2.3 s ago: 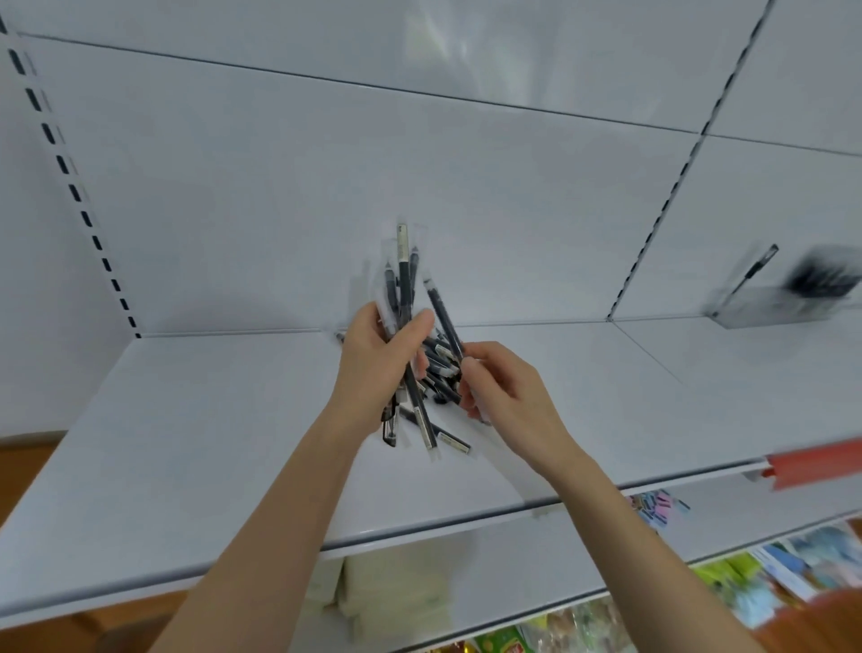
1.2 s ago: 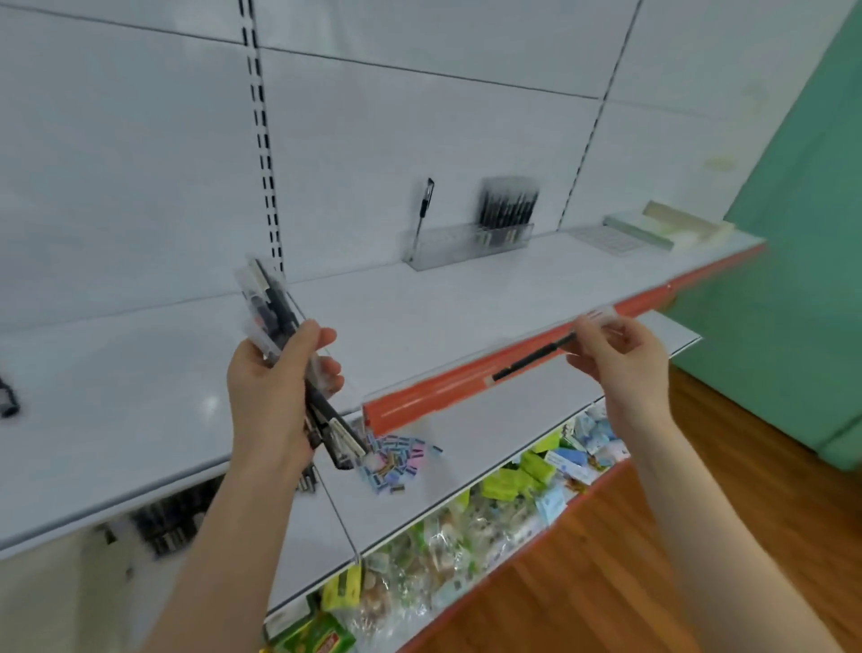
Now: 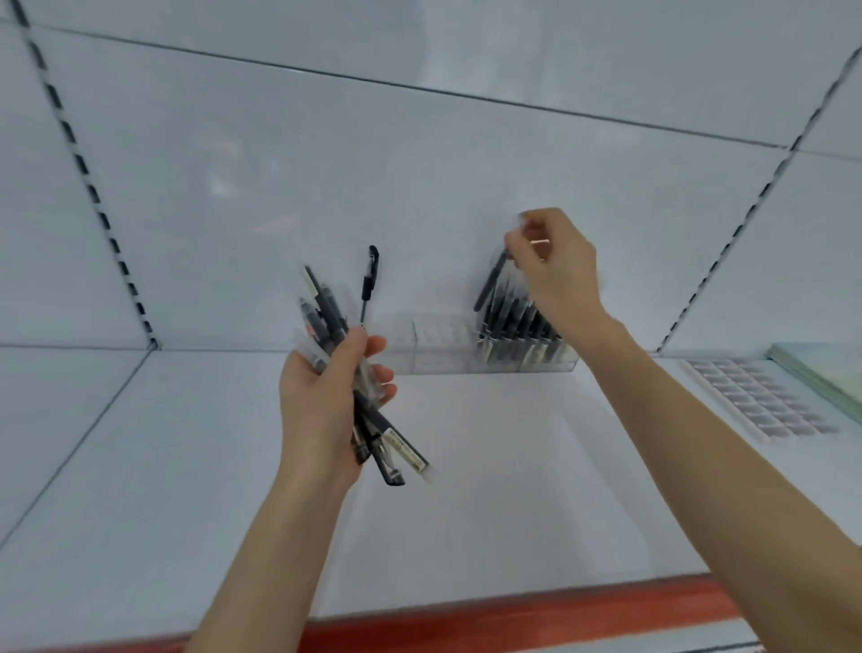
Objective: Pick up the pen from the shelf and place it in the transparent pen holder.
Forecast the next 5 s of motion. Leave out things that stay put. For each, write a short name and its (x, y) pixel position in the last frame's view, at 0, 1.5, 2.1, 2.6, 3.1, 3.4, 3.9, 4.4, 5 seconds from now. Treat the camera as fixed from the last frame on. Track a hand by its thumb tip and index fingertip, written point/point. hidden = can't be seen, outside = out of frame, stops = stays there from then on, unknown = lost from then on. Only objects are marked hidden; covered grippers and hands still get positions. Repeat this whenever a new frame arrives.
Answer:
bunch of black pens: (357, 384) (382, 363) (391, 379) (381, 392) (380, 401) (380, 404) (385, 404) (390, 407) (390, 412)
black pen with clear cap: (377, 420) (432, 395) (534, 330) (498, 268) (499, 278) (497, 277) (497, 278) (494, 303) (491, 309)
black pen with clear cap: hidden hidden hidden (409, 402) (405, 409) (408, 408) (414, 408) (423, 406) (424, 414)
left hand: (358, 325)/(365, 328) (396, 310)/(381, 319) (386, 322)/(392, 345) (402, 347)/(388, 344) (398, 354)/(388, 357) (395, 357)/(391, 359) (399, 359)/(398, 356) (409, 362)/(403, 356) (412, 369)/(404, 364)
right hand: (515, 226)/(516, 217) (485, 424)/(487, 426) (512, 344)/(521, 317) (500, 225)/(509, 212) (500, 254)/(504, 208) (498, 247)/(500, 203) (505, 229)/(500, 204) (503, 246)/(500, 262) (493, 261)/(486, 266)

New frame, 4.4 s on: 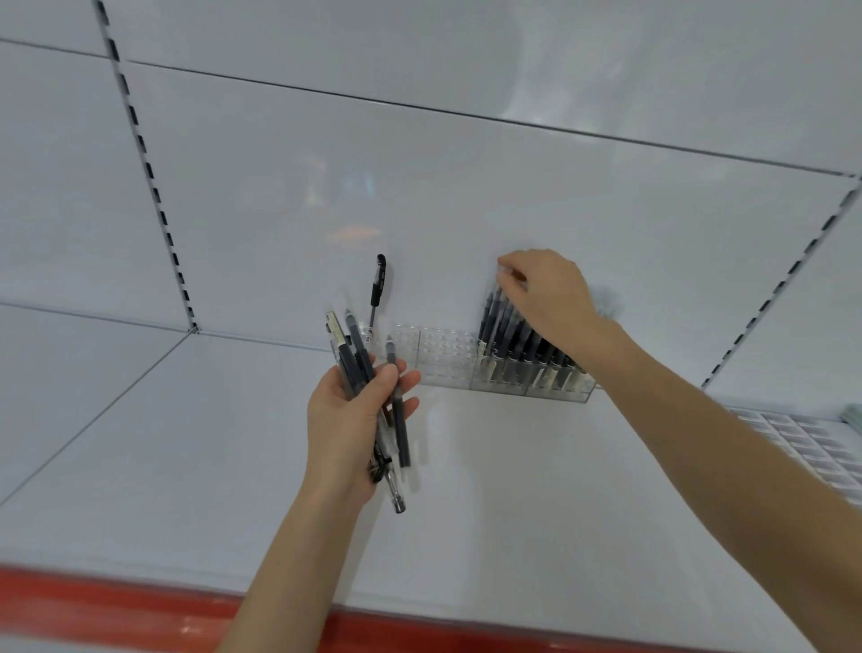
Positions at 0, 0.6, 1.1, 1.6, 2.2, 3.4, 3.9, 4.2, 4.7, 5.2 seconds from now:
bunch of black pens: (366, 407) (364, 412) (393, 416) (367, 418) (371, 421) (365, 421) (355, 407) (350, 406) (302, 397) (289, 415)
black pen with clear cap: (399, 411) (397, 418) (433, 416) (515, 301) (510, 328) hidden hidden hidden hidden hidden
black pen with clear cap: hidden hidden (404, 373) (375, 381) (393, 382) (481, 304) (474, 320) (472, 321) hidden hidden
clear pen with black grip and cap: hidden hidden hidden hidden hidden (380, 448) (416, 438) (420, 434) (396, 370) (410, 274)
left hand: (392, 366)/(386, 359) (392, 372)/(384, 366) (428, 377)/(425, 370) (393, 382)/(392, 381) (405, 387)/(400, 380) (387, 378)/(396, 375) (396, 377)/(386, 351) (384, 373)/(373, 353) (332, 356)/(310, 355) (298, 375)/(312, 377)
right hand: (512, 264)/(510, 280) (499, 277)/(496, 283) (443, 318)/(442, 313) (533, 245)/(525, 241) (517, 275)/(510, 281) (490, 253)/(487, 243) (481, 274)/(482, 283) (475, 276)/(479, 273) (439, 368)/(441, 356) (419, 236)/(420, 212)

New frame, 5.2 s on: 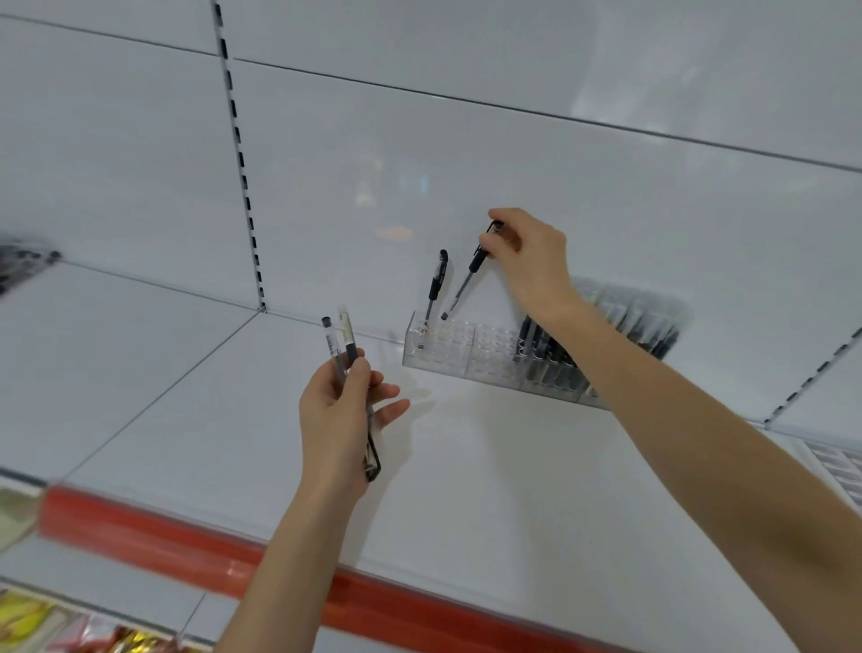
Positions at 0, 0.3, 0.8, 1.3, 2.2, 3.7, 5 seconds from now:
bunch of black pens: (352, 394) (351, 398) (375, 391) hidden hidden hidden hidden
clear pen with black grip and cap: (471, 271) (448, 294) stops
black pen with clear cap: (353, 361) (351, 365) (385, 361) (440, 370) (548, 287) hidden hidden
clear pen with black grip and cap: (350, 400) (350, 403) (378, 404) (372, 386) (418, 385) (492, 267) (461, 295)
left hand: (362, 357)/(376, 360) (360, 362)/(373, 360) (385, 354)/(389, 352) (369, 338)/(382, 340) (410, 358)/(409, 343) (426, 445)/(407, 418) (291, 467)/(275, 428)
right hand: (485, 233)/(487, 209) (462, 251)/(462, 258) (446, 335)/(443, 352) (502, 380)/(497, 368) (554, 235)/(554, 228) (510, 223)/(519, 203) (350, 337)/(343, 330)

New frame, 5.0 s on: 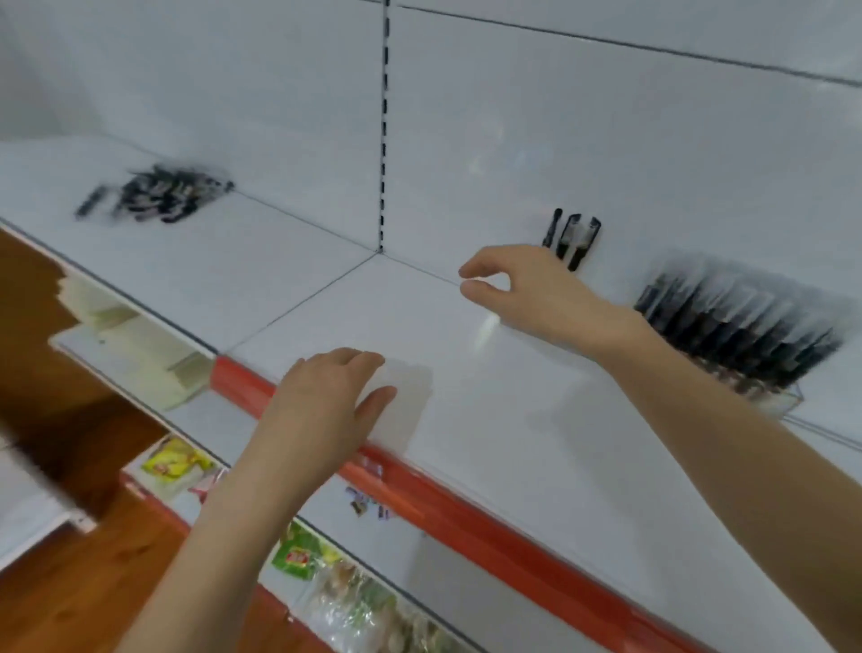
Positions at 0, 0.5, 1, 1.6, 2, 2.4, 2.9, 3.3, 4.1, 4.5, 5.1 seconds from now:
handful of black pens: hidden hidden hidden hidden hidden hidden (156, 176) (156, 176) (180, 188) (167, 166) (92, 128)
clear pen with black grip and cap: hidden hidden hidden hidden hidden hidden hidden hidden hidden (161, 151) (100, 115)
black pen with clear cap: hidden hidden hidden hidden hidden hidden hidden hidden hidden (169, 161) (117, 108)
left hand: (395, 379)/(385, 347) outside outside outside outside outside (43, 160)/(71, 161) (157, 159)/(117, 157) (179, 177)/(180, 176) (167, 158)/(163, 156) (106, 97)/(94, 113)
right hand: (463, 278)/(457, 271) outside outside outside/(8, 369) (18, 315)/(34, 314) outside (70, 175)/(77, 179) (159, 179)/(193, 196) (163, 182)/(167, 185) (167, 154)/(184, 166) (116, 125)/(122, 127)

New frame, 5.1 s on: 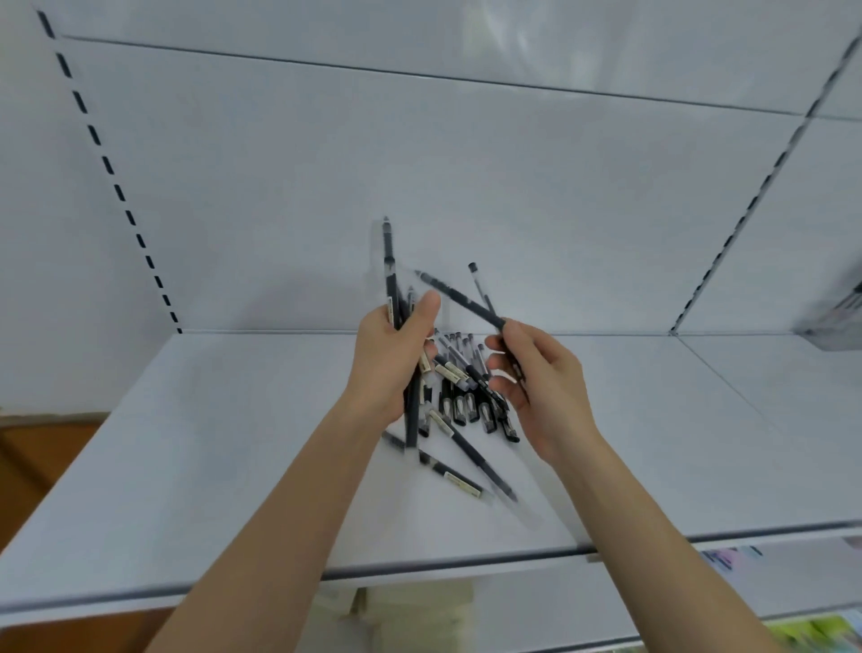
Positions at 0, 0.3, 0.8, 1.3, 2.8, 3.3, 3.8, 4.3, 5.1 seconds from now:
handful of black pens: (404, 343) (423, 341) (546, 366) outside outside outside outside outside outside
clear pen with black grip and cap: (497, 323) (482, 366) (719, 420) outside outside outside outside stops
black pen with clear cap: (462, 300) (449, 319) (592, 376) outside outside outside outside outside outside
left hand: (435, 290)/(426, 321) (454, 290)/(443, 306) (591, 332)/(576, 340) outside outside outside outside outside outside
right hand: (504, 326)/(489, 325) (482, 373)/(474, 352) (727, 442)/(738, 428) outside outside outside outside outside outside

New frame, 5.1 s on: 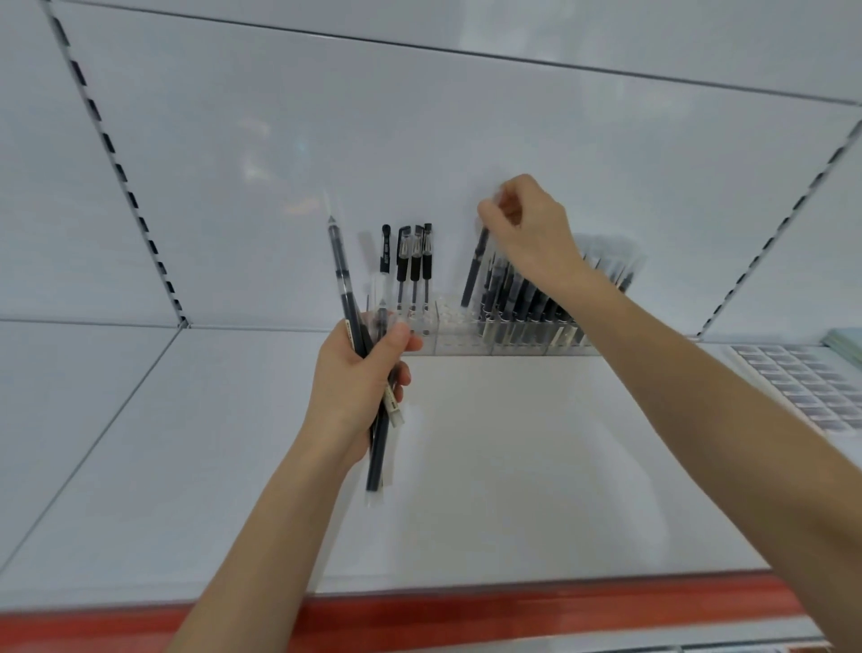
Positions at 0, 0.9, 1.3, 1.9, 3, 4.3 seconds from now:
handful of black pens: (368, 361) (391, 358) (435, 345) (474, 347) (385, 381) (394, 385)
black pen with clear cap: (478, 259) (502, 279) hidden hidden hidden hidden
black pen with clear cap: hidden hidden hidden (508, 357) (481, 272) (479, 278)
left hand: (403, 322)/(400, 324) (421, 317)/(424, 323) (454, 288)/(462, 289) (500, 289)/(497, 291) (412, 340)/(416, 330) (425, 345)/(428, 338)
right hand: (486, 198)/(490, 201) (512, 218)/(511, 210) (516, 264)/(514, 274) (506, 305)/(501, 299) (484, 219)/(477, 215) (480, 221)/(480, 234)

